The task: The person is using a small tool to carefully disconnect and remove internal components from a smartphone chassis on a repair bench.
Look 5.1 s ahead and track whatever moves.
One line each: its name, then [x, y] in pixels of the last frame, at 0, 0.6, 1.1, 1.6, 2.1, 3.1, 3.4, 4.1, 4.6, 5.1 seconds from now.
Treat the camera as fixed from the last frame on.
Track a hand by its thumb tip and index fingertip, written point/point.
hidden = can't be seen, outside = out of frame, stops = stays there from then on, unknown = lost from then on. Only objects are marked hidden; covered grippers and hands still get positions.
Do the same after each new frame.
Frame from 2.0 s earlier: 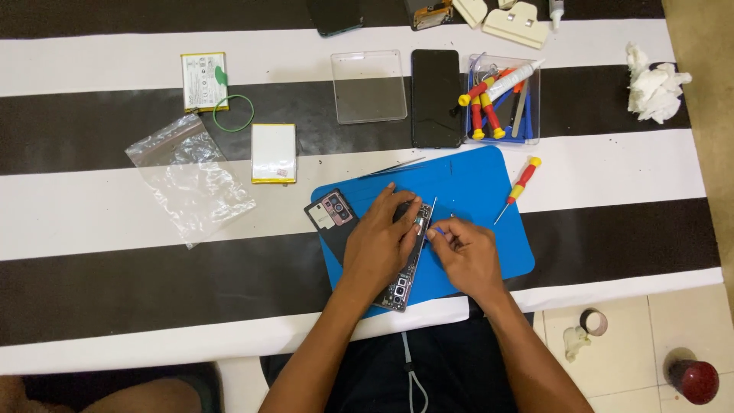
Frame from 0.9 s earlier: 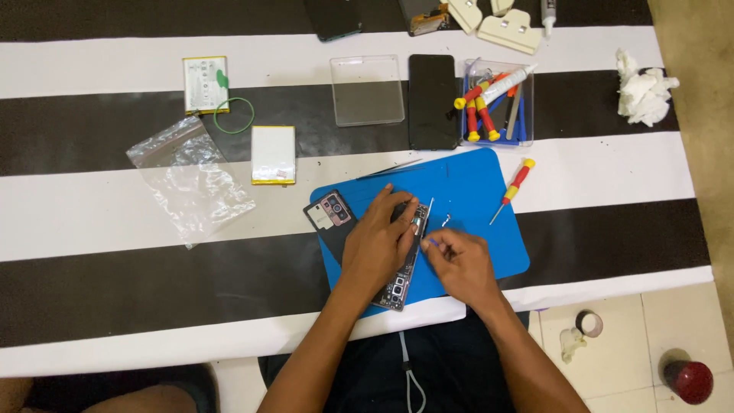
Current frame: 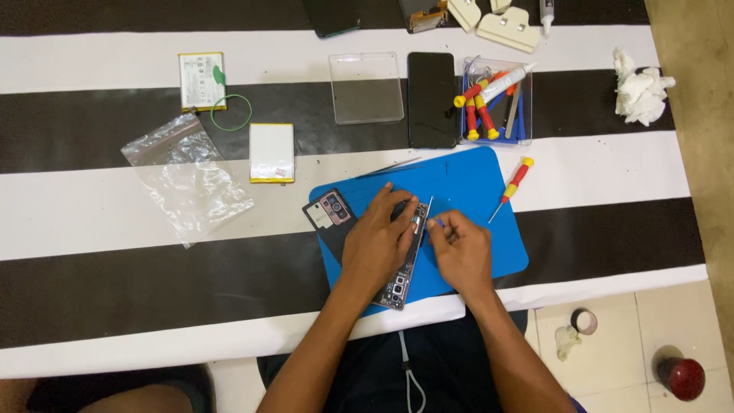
blue plastic opening pick: [437, 224] [433, 236] [433, 239] [432, 245] [431, 244] [430, 249] [430, 253] [426, 265] [424, 269] [471, 189]
right hand: [433, 223]/[432, 233] [428, 235]/[426, 241] [428, 237]/[425, 244] [426, 242]/[423, 249] [426, 242]/[423, 249] [425, 247]/[420, 252] [424, 251]/[419, 257] [420, 262]/[418, 271] [418, 266]/[417, 273] [479, 191]/[469, 182]

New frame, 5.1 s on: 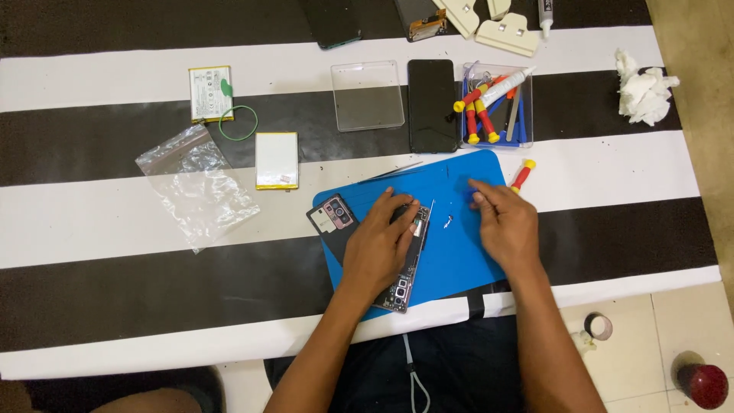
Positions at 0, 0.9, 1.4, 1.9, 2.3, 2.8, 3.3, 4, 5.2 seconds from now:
metal tweezers: [389, 172] [389, 172] [389, 172] [431, 190] [468, 205] [467, 209] [466, 211] [460, 218] [461, 175]
left hand: [414, 226]/[417, 203] [412, 224]/[417, 204] [403, 228]/[417, 212] [399, 228]/[413, 217] [415, 230]/[417, 209] [415, 230]/[418, 207] [416, 231]/[417, 206] [416, 231]/[418, 207] [398, 224]/[408, 202]
right hand: [479, 193]/[468, 184] [435, 244]/[430, 225] [462, 204]/[463, 195] [425, 183]/[429, 170] [447, 214]/[449, 209] [445, 217]/[444, 210] [445, 216]/[443, 212] [439, 226]/[450, 233] [475, 198]/[475, 192]

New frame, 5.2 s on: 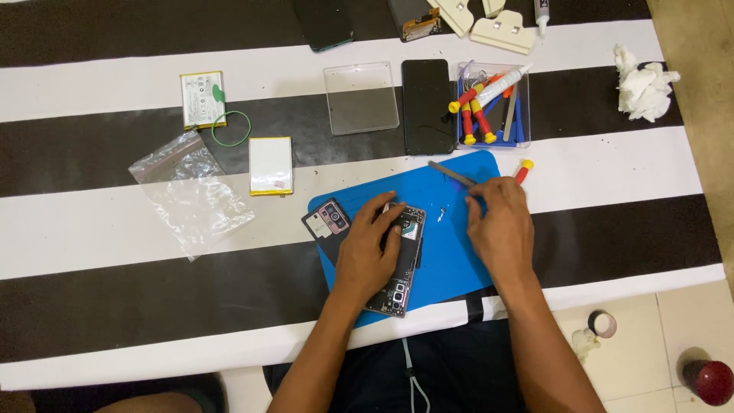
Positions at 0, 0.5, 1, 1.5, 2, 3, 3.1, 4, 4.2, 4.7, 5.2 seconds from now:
metal tweezers: [456, 177] [437, 209] stops
small black-handled screwdriver: [421, 244] [421, 244] [432, 240] [442, 236] [443, 244] [461, 244] [467, 245] [458, 242] [445, 238] [450, 231] [448, 228]
left hand: [394, 227]/[404, 205] [403, 229]/[409, 207] [400, 229]/[406, 208] [406, 357]/[415, 302] [463, 380]/[477, 333] unknown
right hand: [473, 200]/[472, 194] [424, 269]/[423, 247] [439, 261]/[430, 243] [446, 248]/[446, 233] [452, 253]/[450, 244] [458, 249]/[456, 235] [464, 251]/[461, 236] [454, 236]/[447, 230] [444, 234]/[434, 229] [449, 229]/[439, 228] [450, 219]/[434, 226]

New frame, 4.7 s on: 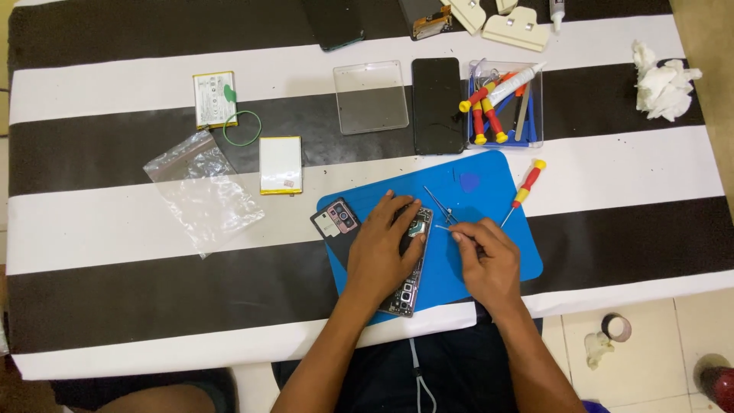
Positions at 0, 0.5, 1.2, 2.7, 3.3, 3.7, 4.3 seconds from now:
small black-handled screwdriver: [459, 232] [456, 228] [454, 236] [450, 242] [450, 248] [449, 250] [462, 229]
right hand: [457, 230]/[447, 228] [458, 220]/[442, 227] [451, 224]/[441, 237] [451, 227]/[440, 242] [450, 234]/[438, 249] [447, 236]/[438, 253] [461, 223]/[451, 223]

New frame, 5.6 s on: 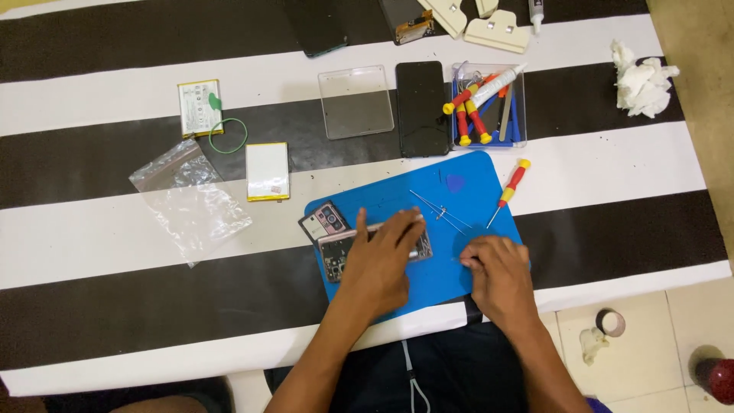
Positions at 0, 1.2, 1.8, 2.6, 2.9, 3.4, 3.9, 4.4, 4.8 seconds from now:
small black-handled screwdriver: [475, 259] [455, 250] [440, 204] [436, 204] [436, 204] [436, 213] [436, 214] [446, 215] [460, 221]
left hand: [398, 270]/[424, 221] [426, 249]/[413, 207] [427, 249]/[413, 207] [427, 248]/[412, 207] [426, 248]/[413, 207] [426, 248]/[413, 207] [425, 249]/[413, 207] [417, 253]/[412, 209] [417, 253]/[412, 209]
right hand: [464, 258]/[462, 262] [451, 251]/[450, 246] [442, 212]/[454, 175] [434, 209]/[440, 184] [435, 211]/[438, 186] [434, 220]/[436, 197] [434, 222]/[438, 198] [445, 220]/[454, 200] [456, 220]/[471, 208]

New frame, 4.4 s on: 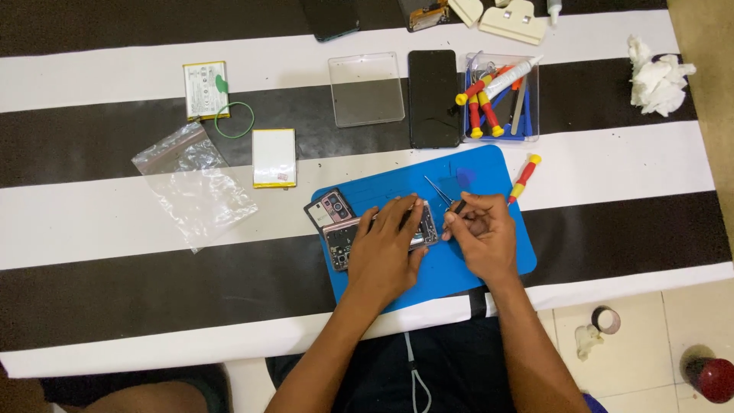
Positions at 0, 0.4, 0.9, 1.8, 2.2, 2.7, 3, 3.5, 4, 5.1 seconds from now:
small black-handled screwdriver: [455, 211] [469, 218] [462, 220] [470, 221] [464, 221] [466, 223] [468, 221] [463, 222] [472, 217] [459, 194]
right hand: [453, 217]/[464, 197] [465, 217]/[481, 205] [457, 219]/[475, 205] [466, 219]/[486, 214] [461, 221]/[481, 214] [460, 220]/[482, 215] [462, 219]/[485, 215] [458, 220]/[479, 215] [465, 212]/[487, 211] [451, 190]/[472, 191]

